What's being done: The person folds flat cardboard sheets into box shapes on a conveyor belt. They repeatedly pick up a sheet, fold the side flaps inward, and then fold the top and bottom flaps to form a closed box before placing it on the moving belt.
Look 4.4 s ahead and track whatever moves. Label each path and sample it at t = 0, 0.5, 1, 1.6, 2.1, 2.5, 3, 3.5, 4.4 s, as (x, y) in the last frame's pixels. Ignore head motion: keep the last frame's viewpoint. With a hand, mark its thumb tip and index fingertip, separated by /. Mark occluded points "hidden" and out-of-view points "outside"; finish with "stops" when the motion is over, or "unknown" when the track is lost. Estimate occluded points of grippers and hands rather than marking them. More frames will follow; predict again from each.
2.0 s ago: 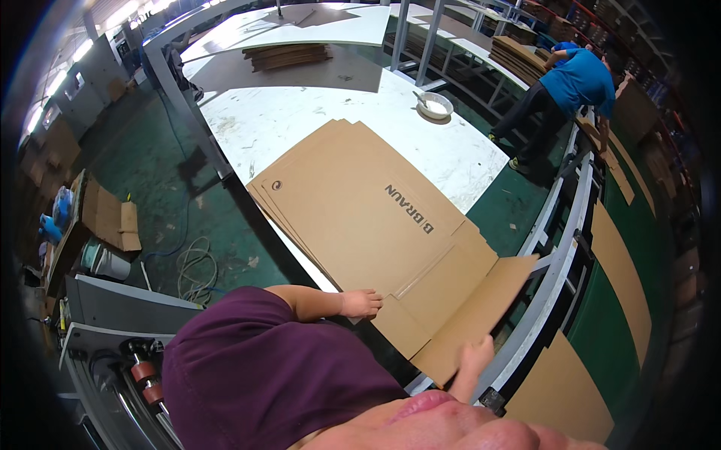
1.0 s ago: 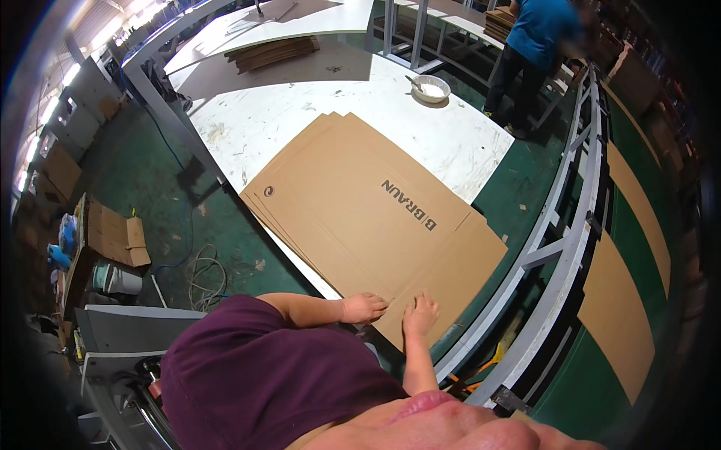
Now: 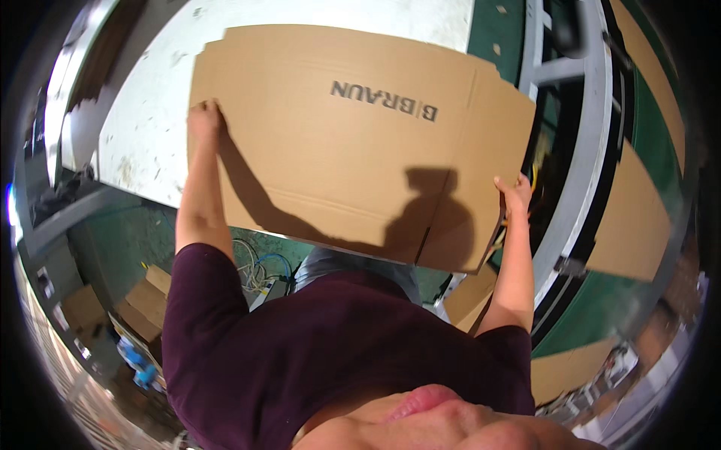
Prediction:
printed cardboard box blank: (358, 146) (363, 167) (360, 167) (369, 174) (351, 167) (379, 165) stops
printed cardboard box blank: (569, 369) (569, 369) (569, 369) (569, 369) (569, 369) (569, 369) (635, 314) (630, 333) (494, 234)
left hand: (216, 98)/(207, 102) (202, 109)/(202, 127) (204, 107)/(201, 122) (407, 267)/(417, 242) (387, 260)/(394, 240) (375, 250)/(387, 230) (354, 234)/(364, 214) (364, 231)/(374, 214) (381, 242)/(388, 224)
right hand: (497, 179)/(506, 171) (490, 178)/(506, 174) (487, 174)/(507, 170) (479, 162)/(495, 158) (452, 187)/(485, 173) (527, 269)/(539, 270) (577, 289)/(586, 282) (626, 376)/(625, 377) (476, 275)/(472, 257)

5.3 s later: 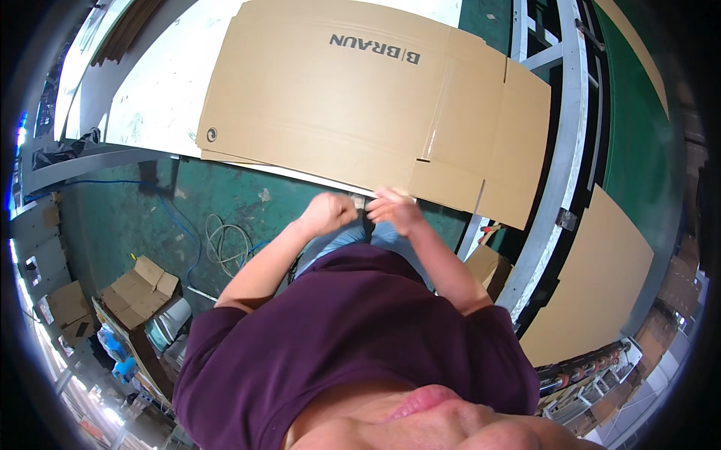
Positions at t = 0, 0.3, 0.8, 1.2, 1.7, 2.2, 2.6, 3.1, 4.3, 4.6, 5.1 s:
printed cardboard box blank: (372, 103) (382, 103) (387, 106) (387, 110) (359, 96) (357, 103) (371, 91) stops
printed cardboard box blank: hidden hidden (589, 374) (589, 374) (589, 374) (589, 374) (589, 374) (638, 251) (600, 175) (602, 144) (406, 110)
left hand: (348, 224)/(352, 213) (399, 192)/(404, 183) (400, 188)/(405, 181) (398, 192)/(403, 187) (398, 193)/(401, 188) (401, 195)/(406, 182) (391, 187)/(401, 174) (373, 177)/(381, 168) (387, 181)/(391, 174) (396, 185)/(400, 177) (418, 194)/(424, 188)
right hand: (380, 188)/(373, 198) (421, 189)/(434, 170) (432, 192)/(438, 173) (528, 168)/(546, 166) (426, 121)/(434, 109) (426, 156)/(435, 138) (488, 214)/(502, 204) (569, 250)/(579, 242) (609, 232)/(607, 230) (613, 197)/(613, 190) (409, 193)/(406, 177)

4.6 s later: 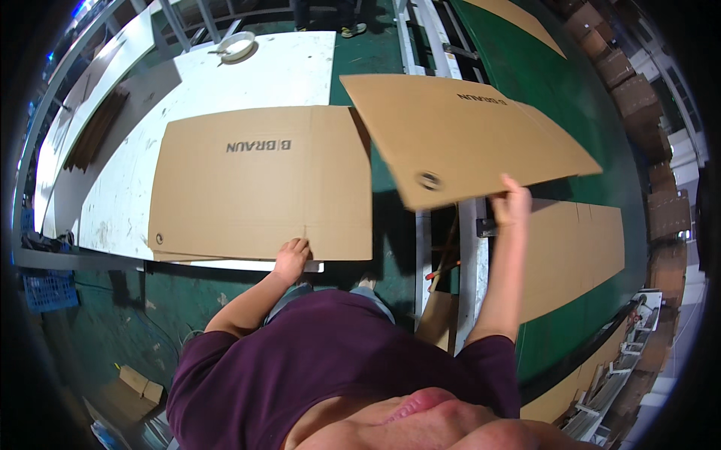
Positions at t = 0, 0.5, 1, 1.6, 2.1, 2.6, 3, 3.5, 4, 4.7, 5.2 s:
printed cardboard box blank: (462, 135) (286, 191) (278, 198) (282, 193) (259, 196) (262, 193) (271, 201) (270, 218) (270, 218) (271, 211) (265, 197)
left hand: (306, 258)/(308, 250) (327, 260)/(331, 253) (296, 298)/(299, 293) (320, 263)/(321, 256) (312, 267)/(314, 257) (314, 269)/(316, 250) (239, 208)/(227, 191) (148, 183)/(150, 196) (148, 180)/(146, 202) (292, 263)/(297, 240) (315, 268)/(318, 253)
right hand: (503, 175)/(503, 169) (304, 257)/(300, 246) (271, 250)/(262, 269) (444, 214)/(454, 207) (356, 205)/(355, 191) (327, 222)/(329, 211) (348, 208)/(368, 188) (364, 181)/(375, 176) (357, 179)/(378, 175) (358, 179)/(382, 177) (361, 189)/(384, 185)

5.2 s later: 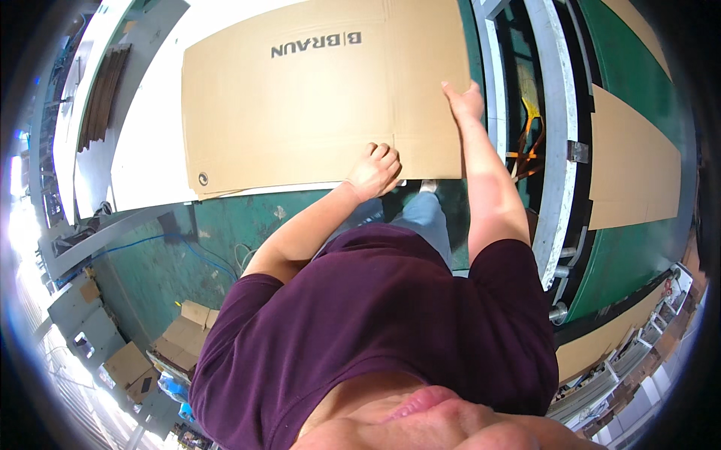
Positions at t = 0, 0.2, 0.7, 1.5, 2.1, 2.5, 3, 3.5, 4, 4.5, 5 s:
printed cardboard box blank: (633, 163) (633, 163) (633, 163) (669, 156) (587, 121) (574, 60) (382, 88) (350, 97) (357, 91) (335, 95) (328, 95)
left hand: (395, 182)/(397, 164) (396, 179)/(399, 166) (372, 177)/(381, 158) (374, 169)/(378, 151) (373, 173)/(383, 154) (382, 170)/(387, 155) (401, 170)/(404, 153) (352, 232)/(353, 222) (404, 176)/(409, 161) stops
right hand: (441, 86)/(465, 82) (457, 105)/(472, 97) (594, 161)/(603, 149) (672, 293)/(677, 289) (591, 196)/(595, 200) (572, 109)/(571, 103) (407, 160)/(408, 144) (332, 168)/(324, 188) (521, 119)/(531, 110) (437, 101)/(439, 90) (401, 123)/(406, 105)

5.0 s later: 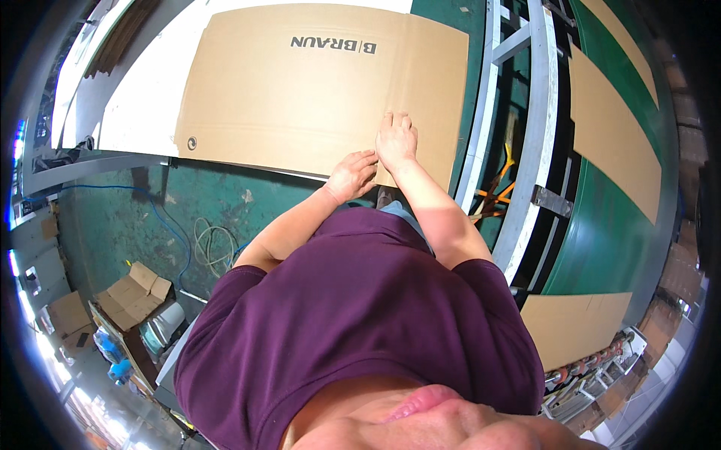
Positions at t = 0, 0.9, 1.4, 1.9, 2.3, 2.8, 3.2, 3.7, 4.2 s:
printed cardboard box blank: hidden hidden (601, 296) (601, 296) (601, 296) (601, 296) (601, 296) (656, 197) (610, 122)
left hand: (372, 184)/(376, 170) (366, 182)/(360, 136) (371, 187)/(362, 142) (372, 184)/(367, 143) (373, 184)/(378, 154) (355, 181)/(366, 157) (337, 182)/(350, 156) (327, 170)/(337, 153) (334, 177)/(344, 155)
right hand: (382, 133)/(391, 119) (371, 180)/(370, 158) (382, 98)/(390, 93) (404, 102)/(424, 84) (430, 105)/(453, 103) (423, 119)/(452, 112) (538, 241)/(557, 238) (599, 192)/(606, 185) (612, 168)/(616, 178)

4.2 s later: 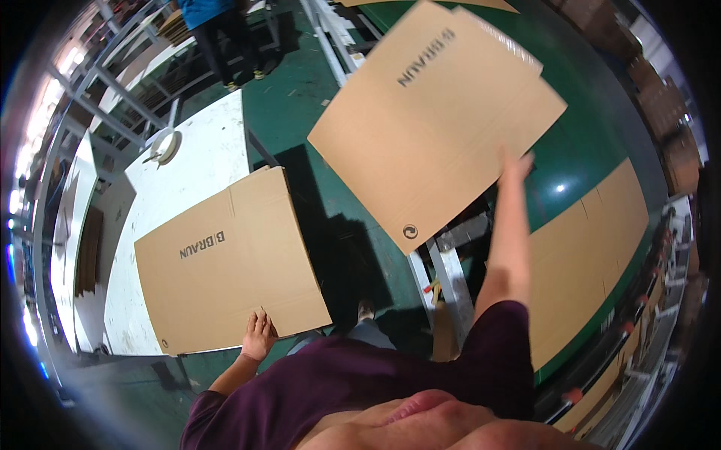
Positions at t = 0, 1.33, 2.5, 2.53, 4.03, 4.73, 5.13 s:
printed cardboard box blank: (434, 118) (228, 291) (222, 304) (219, 305) (228, 285) (226, 282) (220, 293)
left hand: (271, 336)/(267, 317) (282, 351)/(284, 341) (291, 341)/(289, 335) (291, 341)/(289, 335) (289, 343)/(272, 315) (291, 345)/(276, 316) (290, 345)/(284, 323)
right hand: (501, 140)/(517, 143) (251, 334)/(251, 332) (349, 237)/(350, 222) (325, 244)/(325, 230) (269, 307)/(266, 296) (265, 274)/(261, 265) (311, 264)/(329, 243)

